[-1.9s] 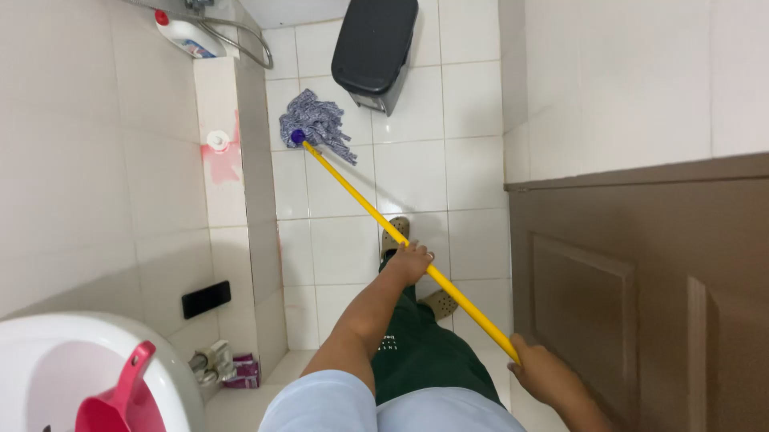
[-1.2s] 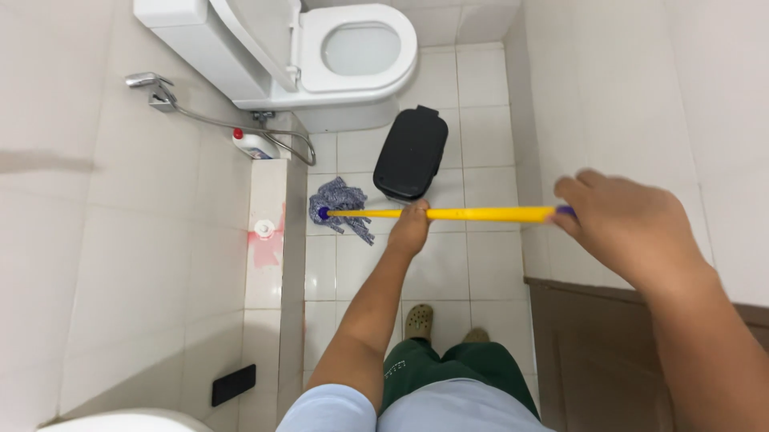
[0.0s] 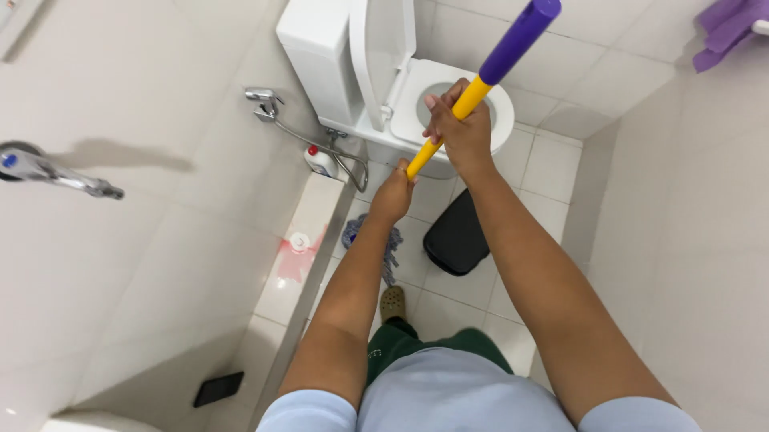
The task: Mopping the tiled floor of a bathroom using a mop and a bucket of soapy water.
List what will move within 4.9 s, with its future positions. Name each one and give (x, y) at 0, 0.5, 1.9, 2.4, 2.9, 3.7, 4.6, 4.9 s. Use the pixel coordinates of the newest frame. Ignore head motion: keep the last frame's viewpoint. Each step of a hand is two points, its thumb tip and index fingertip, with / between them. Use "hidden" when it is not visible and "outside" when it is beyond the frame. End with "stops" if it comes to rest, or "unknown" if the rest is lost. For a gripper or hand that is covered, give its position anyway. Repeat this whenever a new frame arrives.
string mop with yellow handle: (421, 158) (395, 135) (497, 287) (512, 411) (467, 389) (444, 325) (442, 312) (432, 313)
left hand: (415, 177)/(407, 167) (398, 161)/(390, 154) (486, 288)/(486, 277) outside outside (458, 358)/(466, 346) (454, 350)/(461, 338) (447, 354)/(453, 342)
right hand: (427, 96)/(447, 107) (392, 63)/(412, 74) (581, 295)/(592, 311) unknown

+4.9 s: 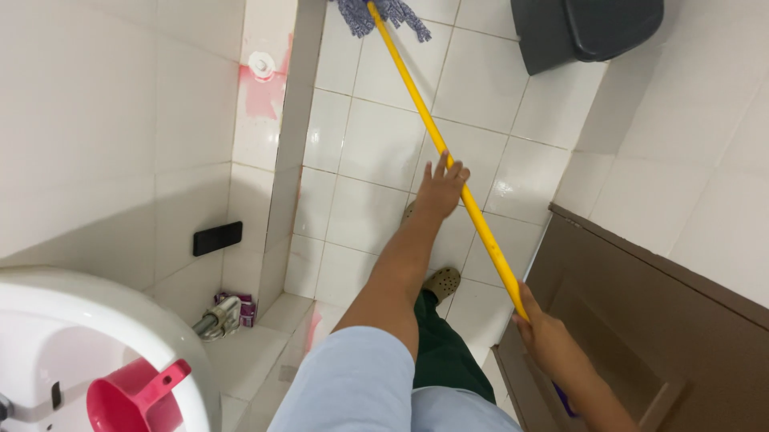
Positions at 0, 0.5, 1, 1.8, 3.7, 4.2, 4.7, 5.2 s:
string mop with yellow handle: (435, 136) (417, 261) (499, 220) (422, 128) outside outside outside (380, 45)
left hand: (456, 186)/(464, 172) (451, 304)/(457, 291) (509, 266)/(515, 256) (503, 142)/(477, 120) outside outside outside (382, 52)/(372, 27)
right hand: (513, 316)/(523, 281) outside/(520, 410) (526, 423)/(541, 389) outside/(668, 114) unknown

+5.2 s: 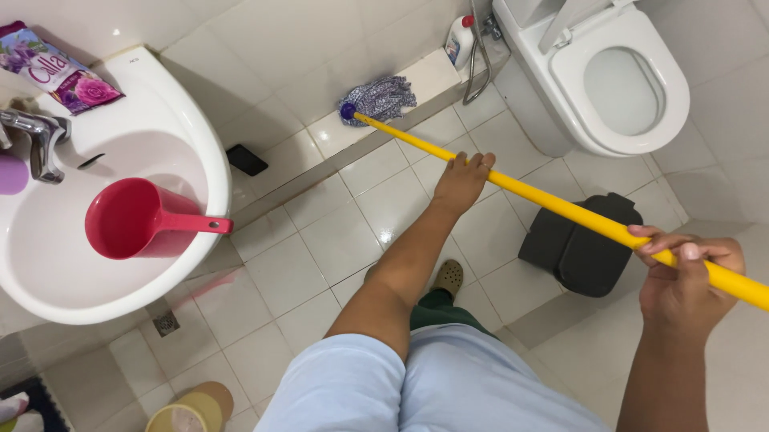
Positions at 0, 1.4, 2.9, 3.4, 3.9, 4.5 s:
string mop with yellow handle: (493, 176) (553, 159) (521, 187) (523, 209) (490, 212) (360, 247)
left hand: (481, 175)/(488, 161) (535, 161)/(553, 140) (561, 217)/(581, 202) (548, 233)/(563, 226) (500, 216)/(507, 206) (357, 247)/(356, 234)
right hand: (688, 250)/(687, 260) (713, 273)/(709, 284) unknown

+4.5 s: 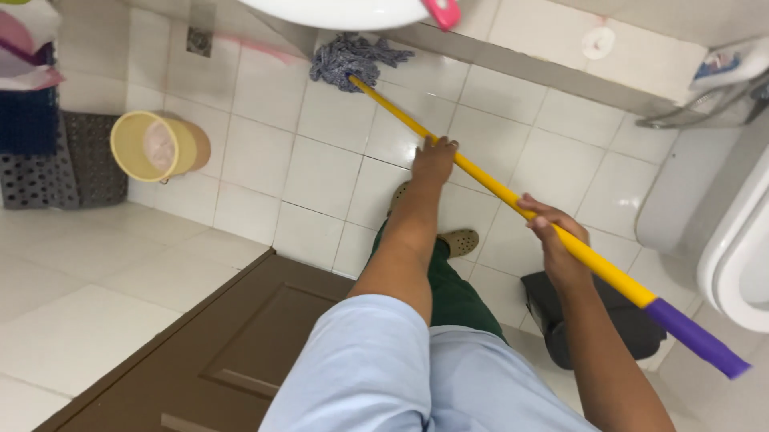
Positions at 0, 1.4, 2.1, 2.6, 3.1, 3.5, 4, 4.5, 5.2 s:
string mop with yellow handle: (469, 167) (337, 171) (326, 134) (391, 134) (361, 135) (269, 125) (350, 156) (293, 204) (199, 260)
left hand: (449, 158)/(457, 146) (348, 165)/(350, 152) (374, 133)/(378, 107) (419, 162)/(430, 139) (391, 148)/(392, 130) (321, 139)/(319, 125) (397, 181)/(399, 165) (349, 176)/(335, 170) (191, 258)/(200, 252)
right hand: (542, 219)/(534, 226) (365, 198)/(370, 202) (393, 200)/(394, 192) unknown

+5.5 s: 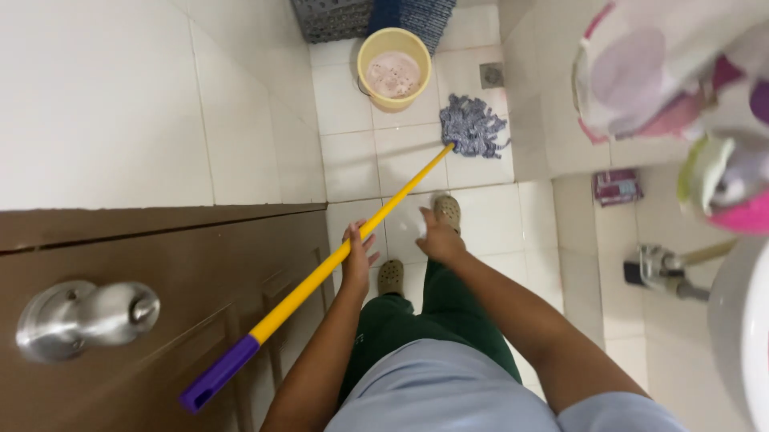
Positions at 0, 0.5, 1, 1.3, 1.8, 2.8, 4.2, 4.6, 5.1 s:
string mop with yellow handle: (370, 226) (387, 213) (413, 218) (422, 194) (382, 164) (373, 141) (428, 135) (408, 156) (395, 148)
left hand: (352, 225)/(364, 222) (395, 219)/(384, 214) (394, 260)/(383, 252) (388, 318)/(377, 309) (376, 296)/(358, 287) (373, 151)/(365, 144) (443, 95)/(418, 104) (413, 111)/(401, 104) (403, 125)/(387, 114)
right hand: (418, 242)/(423, 208) (392, 238)/(384, 228) (419, 225)/(412, 215) (414, 245)/(410, 238) (379, 214)/(374, 213) (444, 142)/(439, 129) (411, 180)/(406, 179) (438, 171)/(435, 166) (397, 99)/(405, 75)

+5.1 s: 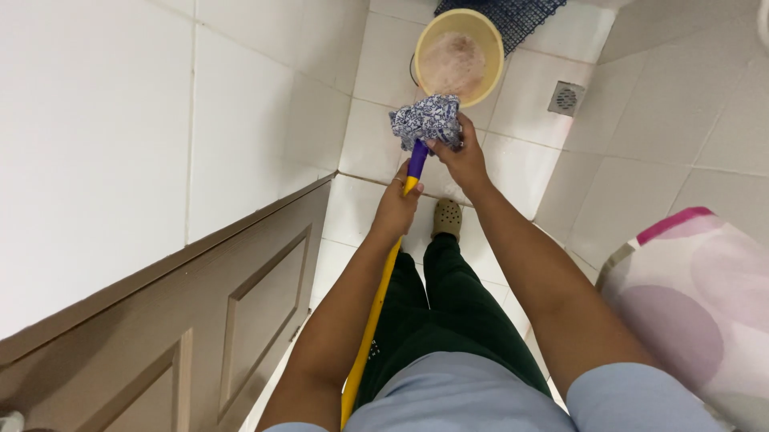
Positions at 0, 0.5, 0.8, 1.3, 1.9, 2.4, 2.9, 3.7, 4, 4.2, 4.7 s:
string mop with yellow handle: (406, 198) (399, 197) (400, 198) (398, 199) (408, 199) (420, 203) (417, 204) (401, 223) (390, 223) stops
left hand: (422, 182)/(412, 156) (412, 187)/(399, 161) (412, 183)/(401, 156) (409, 188)/(393, 165) (416, 197)/(401, 170) (423, 213)/(408, 180) (419, 213)/(405, 179) (406, 228)/(404, 214) (398, 232)/(400, 221) (392, 231)/(395, 216) (394, 238)/(393, 218)
right hand: (430, 142)/(451, 113) (454, 121)/(458, 113) (437, 151)/(453, 107) (436, 144)/(439, 124) (396, 117)/(388, 66) (407, 116)/(426, 102) (455, 104)/(425, 118) (437, 130)/(416, 125) (431, 133)/(407, 131) (429, 136)/(406, 133) (421, 158)/(406, 154)

